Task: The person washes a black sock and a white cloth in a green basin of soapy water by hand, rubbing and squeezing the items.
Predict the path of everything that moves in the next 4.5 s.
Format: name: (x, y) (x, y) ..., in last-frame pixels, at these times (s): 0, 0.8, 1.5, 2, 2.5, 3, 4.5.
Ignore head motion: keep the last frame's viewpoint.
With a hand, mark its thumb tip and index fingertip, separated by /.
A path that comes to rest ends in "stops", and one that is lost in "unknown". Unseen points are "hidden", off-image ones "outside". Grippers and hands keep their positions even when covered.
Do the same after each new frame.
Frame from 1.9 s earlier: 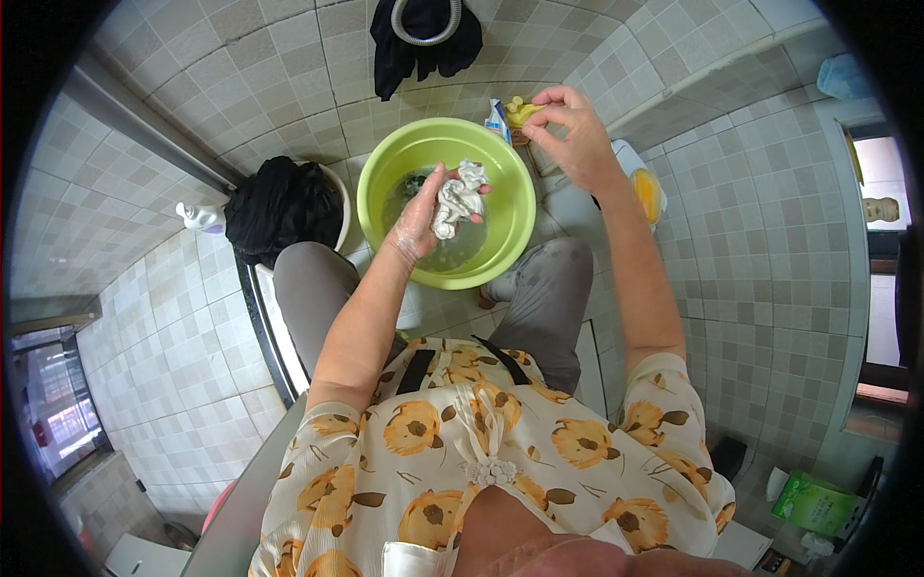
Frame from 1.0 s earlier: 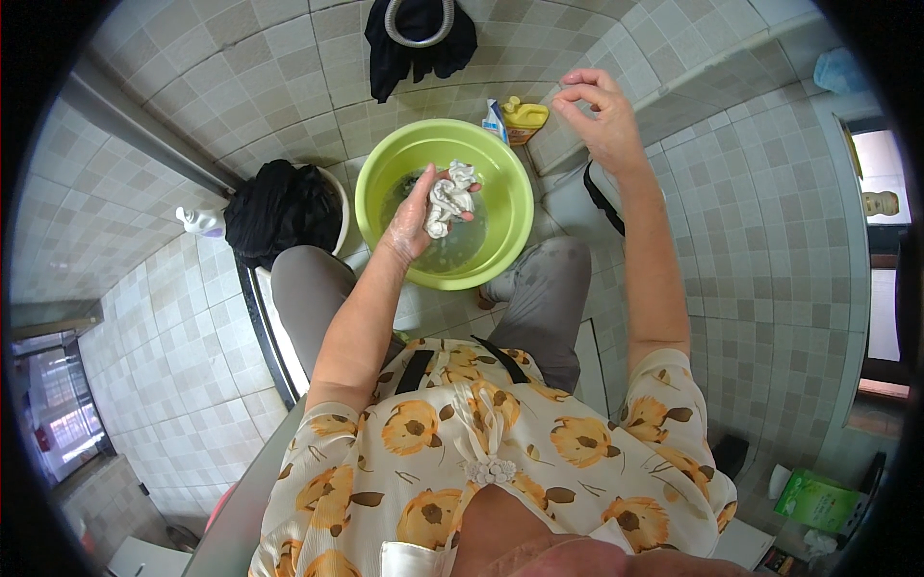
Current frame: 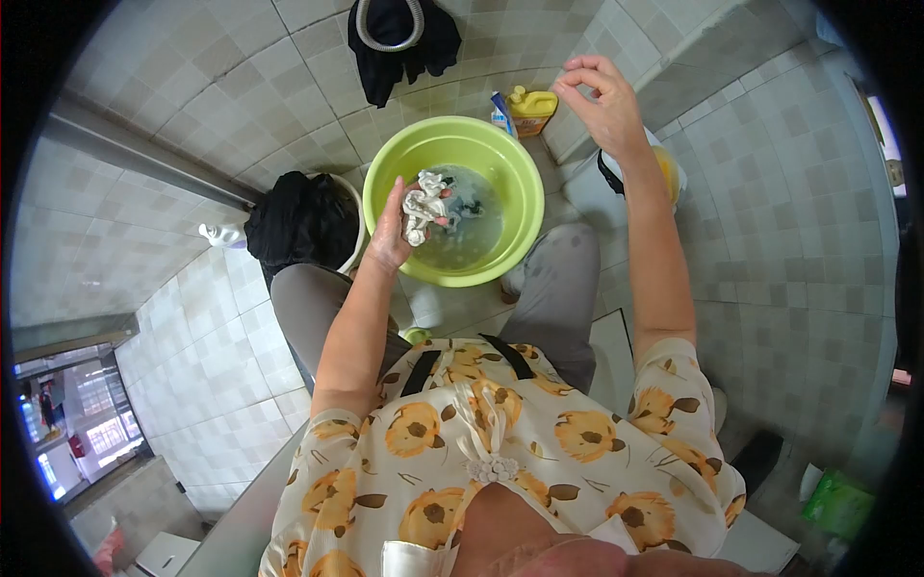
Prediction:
white cloth: (423, 208) (428, 198) (448, 192) (449, 192) (449, 191) (439, 191) (430, 191)
left hand: (400, 178)/(437, 181) (404, 167)/(442, 172) (432, 160)/(465, 171) (436, 157)/(469, 169) (433, 158)/(468, 169) (418, 159)/(457, 169) (406, 161)/(437, 168)
right hand: (559, 88)/(562, 83) (662, 190)/(666, 187) (645, 313)/(639, 312) (641, 324)/(639, 314) (637, 309)/(630, 309) (665, 179)/(609, 164) (447, 185)/(428, 146)

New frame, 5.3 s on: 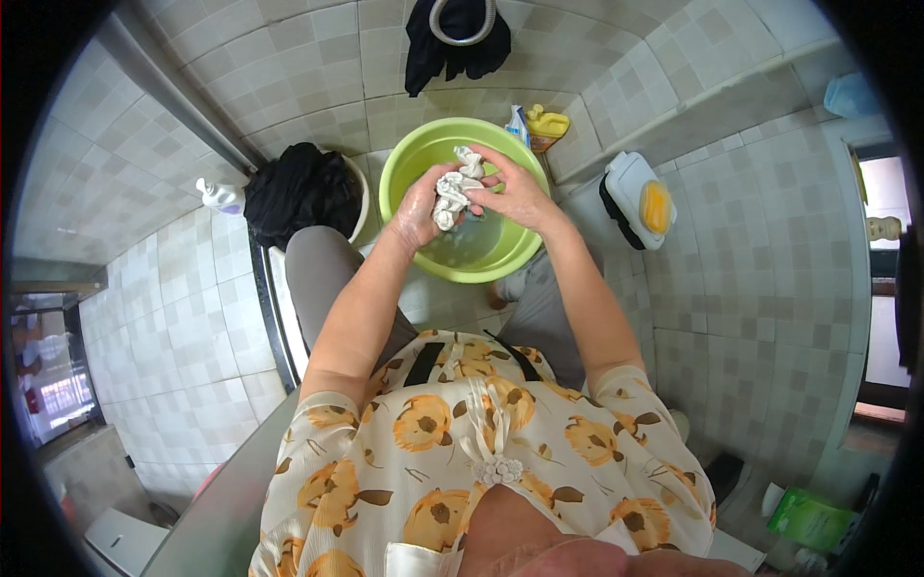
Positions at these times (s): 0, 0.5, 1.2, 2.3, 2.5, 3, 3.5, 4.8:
white cloth: (458, 189) (460, 199) (468, 202) (448, 223) (445, 226) (437, 227) (429, 229) (456, 200)
left hand: (449, 163)/(475, 171) (457, 175)/(478, 187) (451, 195)/(459, 194) (433, 209)/(443, 210) (431, 209)/(440, 214) (413, 220)/(406, 228) (422, 218)/(435, 224) (441, 187)/(448, 187)
right hand: (471, 191)/(475, 147) (474, 201)/(469, 168) (485, 185)/(480, 180) (430, 205)/(439, 215) (444, 194)/(457, 204) (442, 252)/(446, 252) (434, 224)/(430, 225) (465, 212)/(465, 206)

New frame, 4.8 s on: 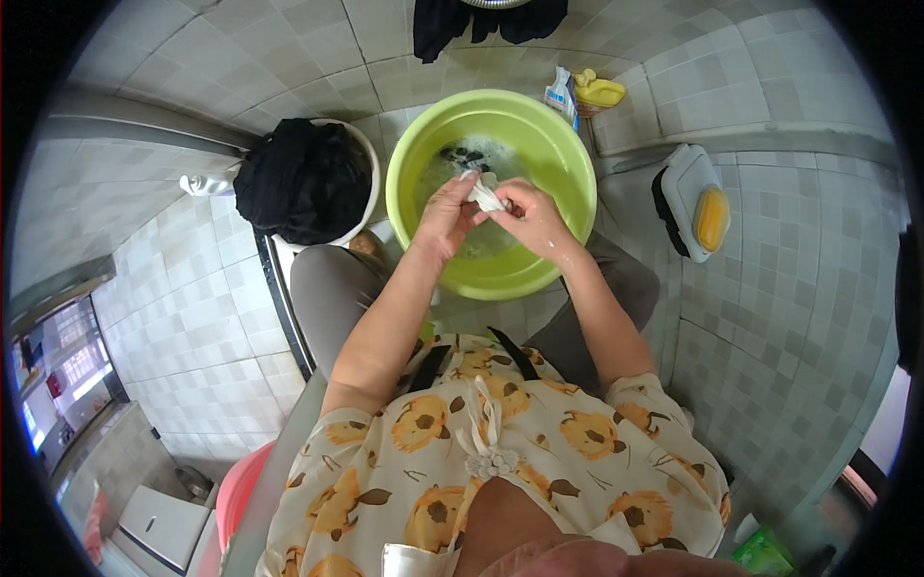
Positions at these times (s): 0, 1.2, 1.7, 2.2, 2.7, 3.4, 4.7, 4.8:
white cloth: (485, 195) (502, 223) (511, 228) (492, 234) (490, 253) (484, 251) (496, 236) (497, 238)
left hand: (466, 176)/(475, 172) (496, 226)/(502, 213) (492, 221)/(493, 209) (486, 221)/(495, 196) (474, 232)/(466, 205) (460, 228)/(454, 201) (489, 230)/(480, 193) (500, 238)/(491, 198)
right hand: (495, 214)/(495, 204) (500, 221)/(499, 223) (525, 218)/(517, 221) (503, 219)/(510, 218) (489, 235)/(493, 231) (487, 249)/(477, 227) (493, 231)/(496, 222) (494, 234)/(498, 223)

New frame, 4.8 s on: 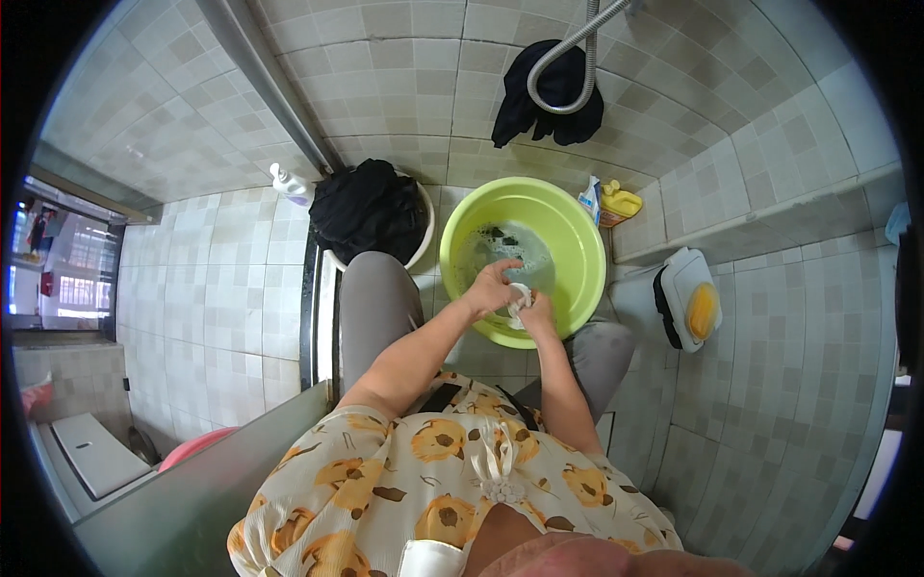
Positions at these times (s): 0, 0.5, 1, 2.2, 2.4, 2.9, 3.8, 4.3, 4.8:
white cloth: (518, 303) (513, 309) (514, 290) (518, 286) (532, 270) (560, 280) (518, 285) (531, 276) (521, 286)
left hand: (522, 297)/(521, 266) (504, 288)/(498, 260) (518, 261)/(529, 247) (520, 267)/(522, 238) (494, 248)/(490, 239) (506, 256)/(498, 260) (521, 274)/(521, 275) (519, 268)/(519, 269) (529, 273)/(529, 276)
right hand: (516, 302)/(521, 295) (519, 301)/(512, 279) (523, 288)/(516, 278) (543, 272)/(530, 274) (581, 261)/(568, 263) (581, 263)/(572, 258) (522, 288)/(524, 279) (544, 284)/(538, 282) (538, 282)/(531, 278)

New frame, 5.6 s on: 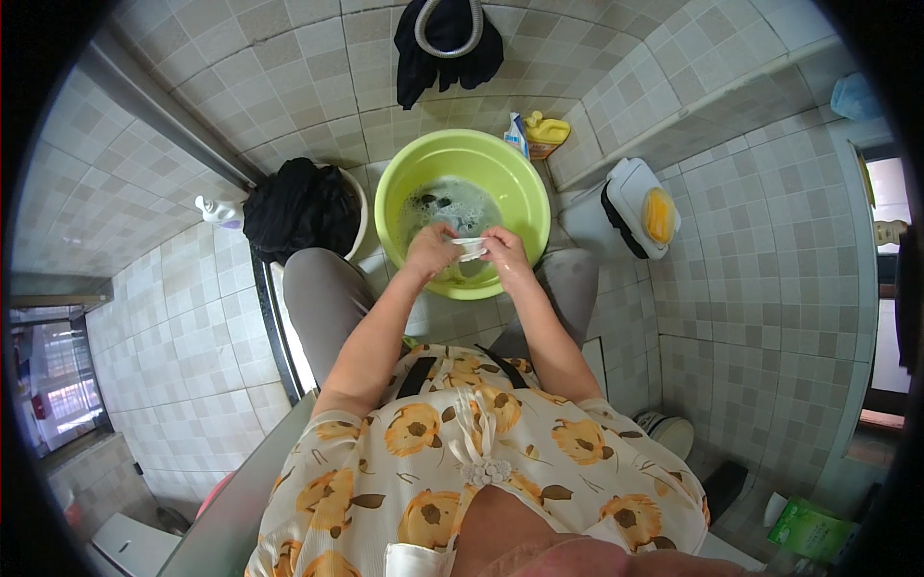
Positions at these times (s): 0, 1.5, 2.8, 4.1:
white cloth: (469, 248) (451, 247) (436, 231) (460, 227)
left hand: (459, 253)/(458, 236) (448, 253)/(444, 249) (429, 231)/(434, 224) (459, 209)/(473, 208)
right hand: (483, 242)/(481, 236) (460, 246)/(459, 231) (454, 245)/(460, 224) (489, 212)/(478, 218)

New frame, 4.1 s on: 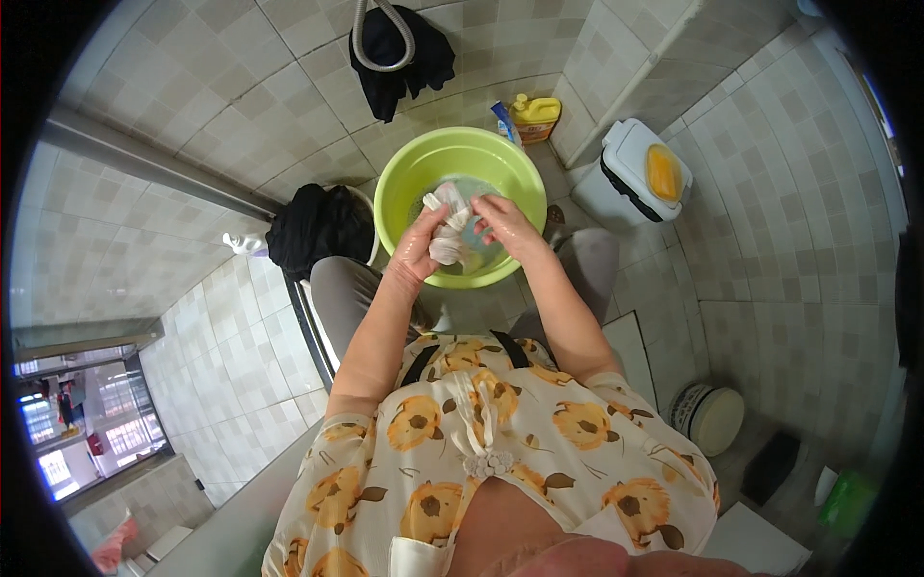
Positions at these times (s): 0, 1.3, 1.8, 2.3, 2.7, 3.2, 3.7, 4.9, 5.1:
white cloth: (449, 221) (456, 211) (454, 222) (465, 249) (460, 239) (460, 240) (465, 150) stops
black sock: (437, 203) (437, 203) (437, 203) (437, 203) (437, 203) (437, 203) (437, 203) (441, 237) (429, 239)
left hand: (440, 204)/(458, 201) (404, 197)/(415, 202) (434, 191)/(449, 195) (445, 233)/(447, 232) (435, 226)/(442, 238) (446, 218)/(459, 218) (441, 221)/(447, 225) (422, 232)/(435, 237) (428, 218)/(441, 227)
right hand: (473, 201)/(467, 209) (506, 197)/(505, 199) (462, 193)/(449, 201) (478, 246)/(481, 242) (454, 232)/(457, 231) (453, 204)/(461, 211) (466, 126)/(473, 108) (434, 224)/(438, 230) (414, 243)/(425, 244)

